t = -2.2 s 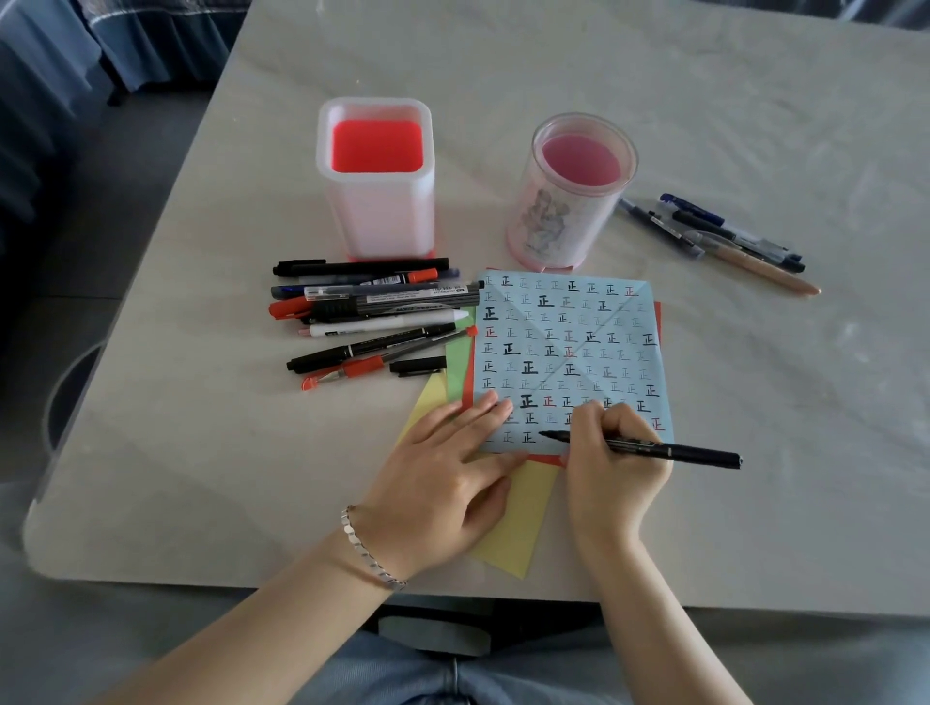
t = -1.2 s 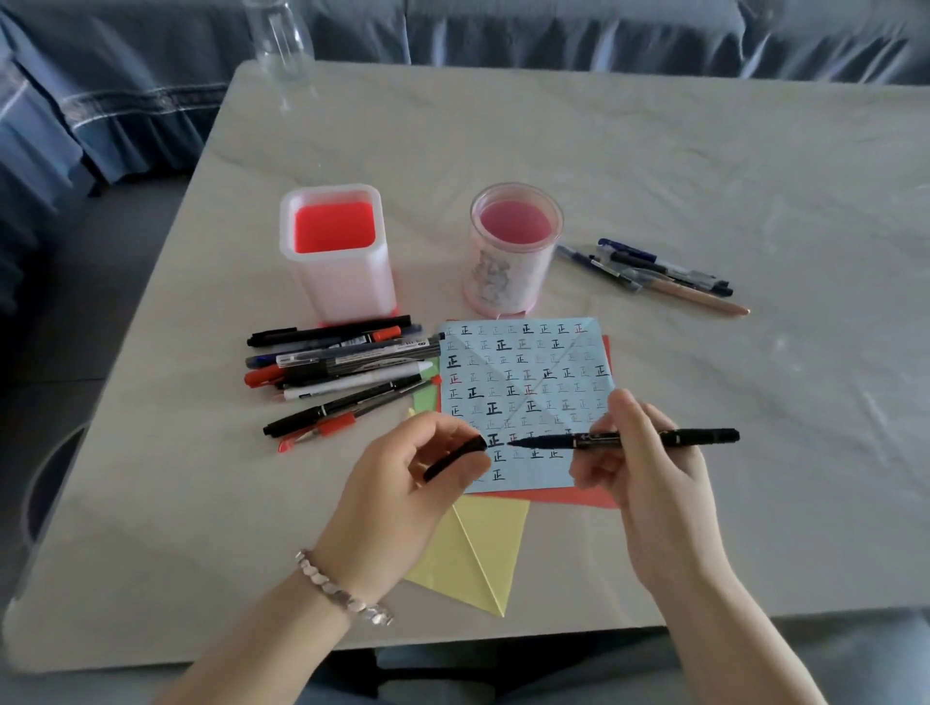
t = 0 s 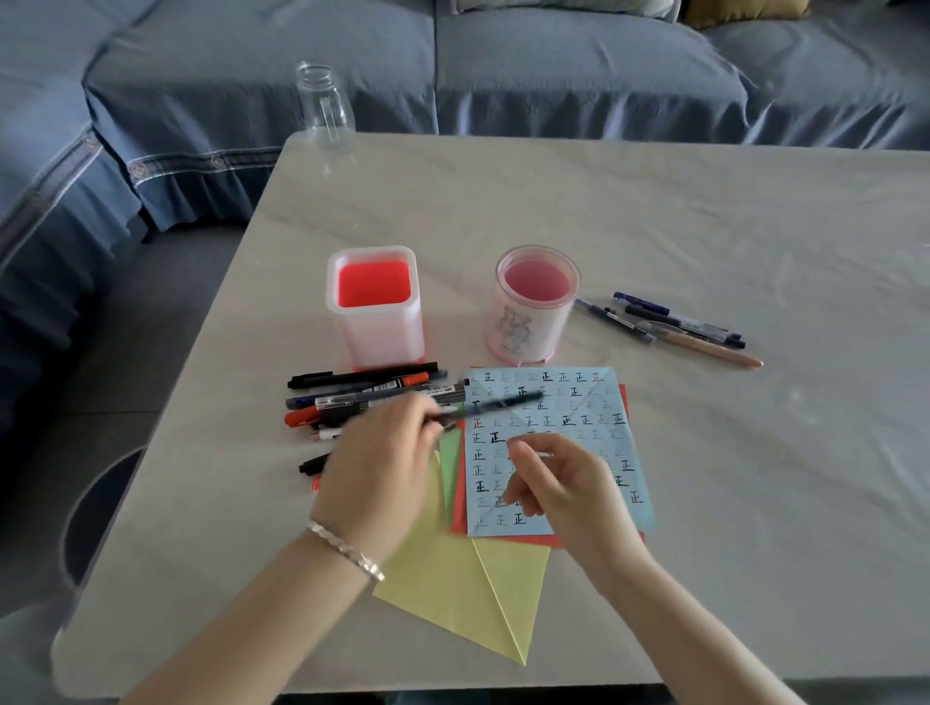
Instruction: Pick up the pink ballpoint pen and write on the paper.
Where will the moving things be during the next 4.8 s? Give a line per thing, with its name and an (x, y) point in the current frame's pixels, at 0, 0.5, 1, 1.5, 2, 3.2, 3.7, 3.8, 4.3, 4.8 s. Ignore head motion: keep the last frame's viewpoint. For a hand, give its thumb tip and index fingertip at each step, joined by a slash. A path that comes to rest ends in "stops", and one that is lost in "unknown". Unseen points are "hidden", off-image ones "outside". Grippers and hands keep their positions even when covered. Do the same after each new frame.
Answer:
black fine-tip marker: (472, 408) (400, 383) stops
black fine-tip marker cap: (400, 428) (348, 391) stops
pink ballpoint pen: (703, 347) (703, 347) (689, 351) (632, 445) (627, 472) (666, 485) (670, 494) (669, 496) (631, 502) (615, 520)
clear gray cap of the pink pen: (658, 333) (658, 333) (660, 335) (570, 425) (548, 486) hidden (417, 495) stops
left hand: (437, 426)/(439, 422) (493, 440)/(483, 408) (530, 527)/(501, 470) (560, 493)/(529, 402) (576, 484)/(563, 481) (449, 478)/(444, 471) (508, 564)/(524, 520) (515, 577)/(527, 528) stops
right hand: (503, 445)/(499, 457) (632, 423)/(623, 419) (697, 351)/(699, 347) (632, 449)/(636, 457) (543, 460)/(572, 479) (632, 436)/(599, 463) (607, 463)/(606, 497) (604, 464)/(607, 501) (561, 463)/(586, 500) (562, 487)/(584, 529)

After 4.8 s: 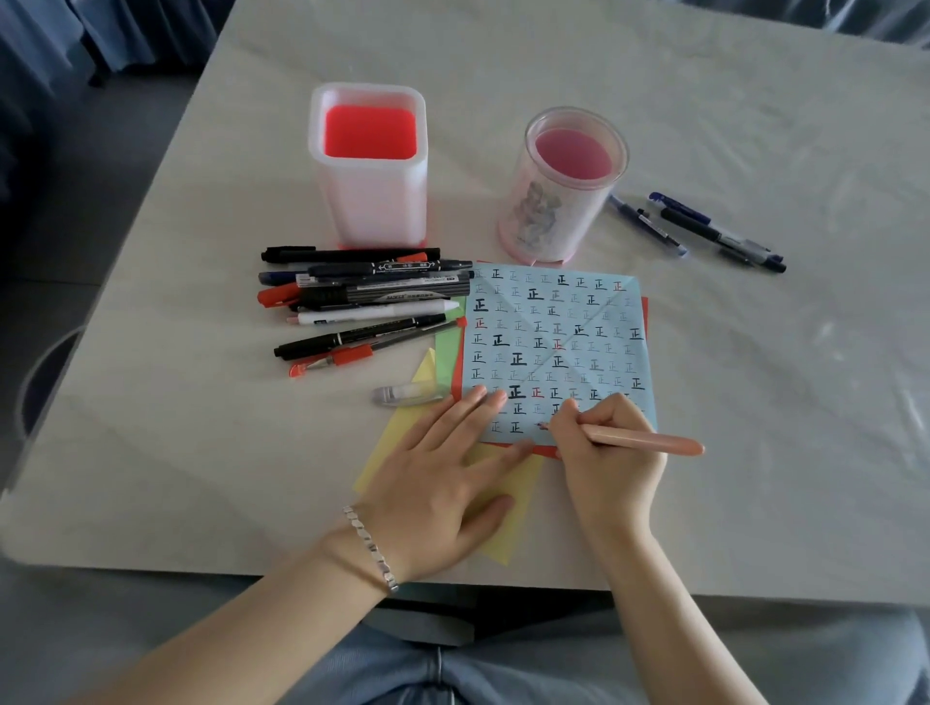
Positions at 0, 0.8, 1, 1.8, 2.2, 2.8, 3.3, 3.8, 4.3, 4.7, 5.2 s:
pink ballpoint pen: (622, 438) (614, 435) (622, 436) (624, 436) (619, 436) (639, 439) (653, 424) (648, 413) (631, 415) (607, 397) (682, 348)
clear gray cap of the pink pen: (407, 394) (407, 394) (407, 394) (407, 394) (407, 394) (407, 394) (425, 395) (475, 418) (496, 422) (498, 405) hidden
left hand: (511, 486)/(522, 441) (511, 485)/(522, 439) (510, 487)/(521, 442) (511, 485)/(522, 439) (511, 486)/(521, 438) (511, 487)/(522, 442) (419, 393)/(412, 380) (509, 428)/(504, 393) (544, 438)/(539, 408) (557, 418)/(549, 406) (637, 368)/(581, 379)
right hand: (566, 399)/(585, 443) (562, 399)/(576, 441) (571, 398)/(586, 442) (570, 403)/(588, 446) (566, 405)/(586, 448) (580, 407)/(598, 449) (596, 375)/(590, 399) (634, 357)/(632, 419) (619, 362)/(622, 421) (580, 351)/(594, 407) (633, 310)/(644, 364)

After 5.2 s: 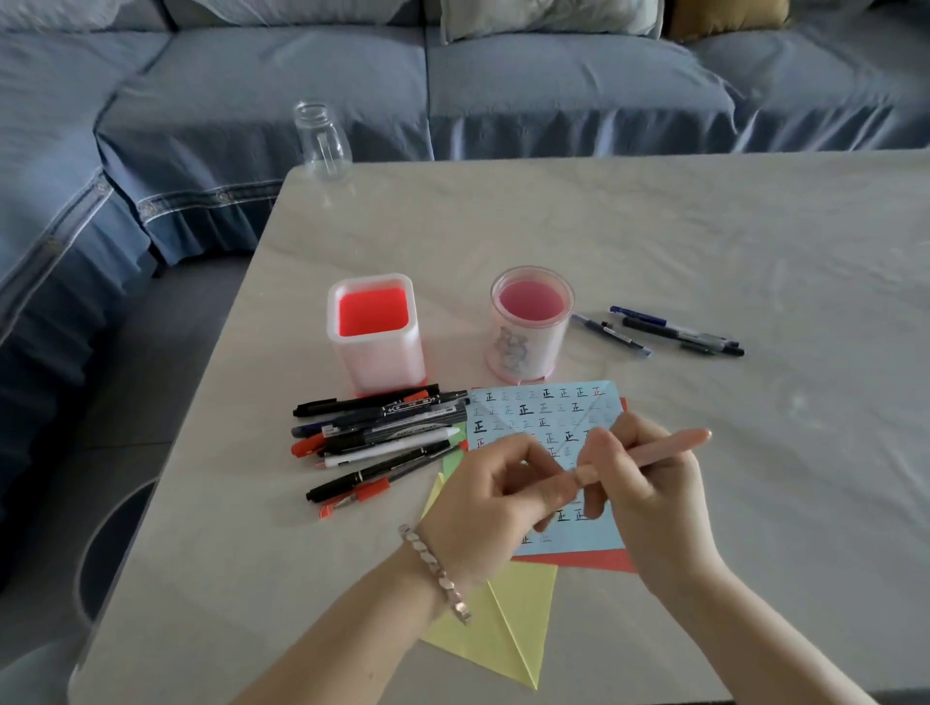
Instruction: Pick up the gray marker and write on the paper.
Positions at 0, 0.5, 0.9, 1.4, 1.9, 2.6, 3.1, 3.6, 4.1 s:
pink ballpoint pen: (625, 461) (465, 403) (410, 415) (394, 421) stops
gray marker: (612, 334) (612, 334) (614, 334) (668, 421) (624, 474) (675, 485) (695, 512) (644, 518) (634, 526)
translucent gray-marker cap: hidden hidden hidden (577, 437) hidden hidden (433, 498) stops
left hand: (599, 480)/(557, 494) (438, 411)/(436, 411) (386, 442)/(392, 408) (588, 447)/(574, 391) (585, 492)/(582, 498) (497, 488)/(497, 487) (507, 533)/(521, 497) (547, 595)/(552, 547) (549, 601)/(554, 549)
right hand: (582, 435)/(604, 476) (557, 422)/(553, 427) (639, 350)/(637, 339) (719, 413)/(709, 412) (589, 436)/(604, 481) (623, 449)/(644, 487) (637, 474)/(626, 487) (593, 483)/(611, 534) (584, 496)/(602, 539)

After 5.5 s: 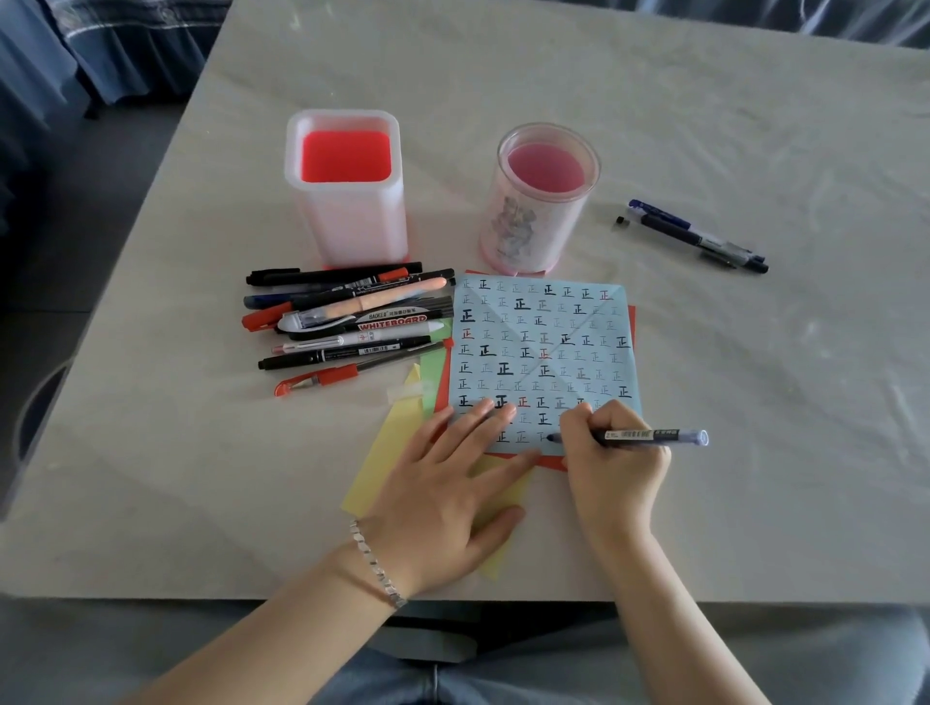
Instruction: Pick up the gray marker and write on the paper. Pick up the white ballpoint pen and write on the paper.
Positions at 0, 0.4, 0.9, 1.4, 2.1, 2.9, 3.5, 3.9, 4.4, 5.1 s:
gray marker: (629, 436) (627, 436) (638, 437) (665, 429) (670, 405) (670, 360) (560, 377) (364, 282) stops
translucent gray-marker cap: (405, 391) (405, 391) (405, 391) (417, 388) (499, 418) (549, 376) (418, 337) (359, 319) (299, 301) (299, 301)
white ballpoint pen: (674, 243) (674, 243) (674, 243) (674, 243) (674, 243) (674, 243) (674, 243) (674, 243) (674, 243) (690, 260)
left hand: (519, 500)/(525, 454) (519, 500)/(528, 452) (521, 501)/(530, 455) (411, 394)/(411, 366) (541, 424)/(536, 412) (585, 377)/(555, 389) (507, 375)/(505, 373) (334, 304)/(341, 283) (528, 435)/(520, 377) (533, 437)/(525, 375)
right hand: (577, 409)/(592, 451) (572, 410)/(585, 453) (586, 414)/(598, 453) (596, 386)/(612, 420) (649, 378)/(625, 404) (637, 310)/(614, 368) (544, 344)/(524, 383) (566, 372)/(554, 378) (714, 273)/(698, 253) (709, 267)/(709, 276)

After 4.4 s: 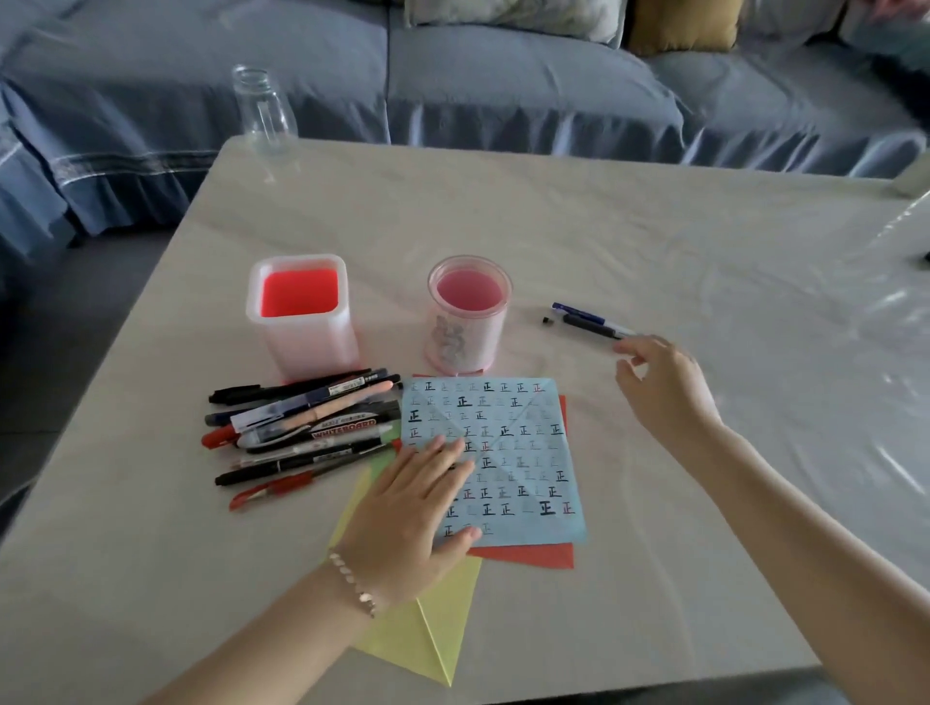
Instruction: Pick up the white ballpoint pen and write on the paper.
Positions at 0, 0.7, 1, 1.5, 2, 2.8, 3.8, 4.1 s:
white ballpoint pen: (596, 334) (606, 351) (671, 431) (604, 522) (591, 525) (589, 522) stops
left hand: (475, 526)/(467, 469) (480, 527)/(471, 467) (481, 533)/(484, 477) stops
right hand: (622, 364)/(608, 347) (621, 356)/(624, 364) (601, 396)/(608, 418) (535, 479)/(551, 528) (529, 495)/(545, 542) (531, 496)/(546, 539) (527, 504)/(544, 541) (523, 503)/(539, 544)

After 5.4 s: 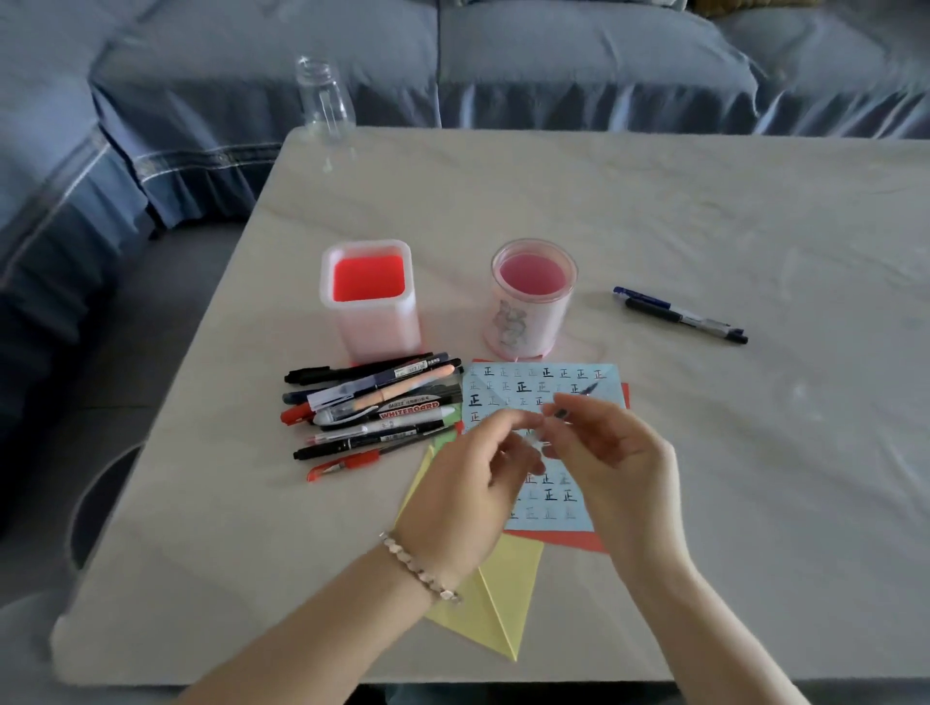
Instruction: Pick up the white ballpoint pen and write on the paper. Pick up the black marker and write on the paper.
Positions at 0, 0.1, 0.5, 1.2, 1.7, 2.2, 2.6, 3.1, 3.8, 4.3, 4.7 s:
white ballpoint pen: (541, 424) (490, 399) (425, 391) (343, 382) stops
black marker with silver barrel: (686, 321) (686, 321) (686, 321) (686, 321) (690, 346) (606, 460) (612, 441) (646, 474) (716, 510) (668, 520) (667, 526)
black marker cap: (650, 310) (650, 310) (650, 310) (650, 310) (651, 326) (547, 454) (558, 472) (563, 501) (460, 464) stops
left hand: (530, 438)/(549, 418) (490, 412)/(503, 386) (358, 367)/(370, 352) (542, 501)/(526, 441) (545, 499)/(525, 444) (546, 467)/(526, 399) (577, 464)/(583, 474) (611, 495)/(606, 514) (550, 551)/(559, 520) (561, 573)/(577, 529) (561, 575)/(575, 534)
right hand: (543, 420)/(546, 405) (537, 417)/(537, 402) (583, 452)/(571, 448) (714, 329)/(702, 305) (704, 346)/(710, 345) (622, 463)/(626, 467) (551, 423)/(582, 458) (586, 439)/(638, 481) (652, 467)/(650, 487) (613, 483)/(634, 533) (615, 490)/(632, 536)

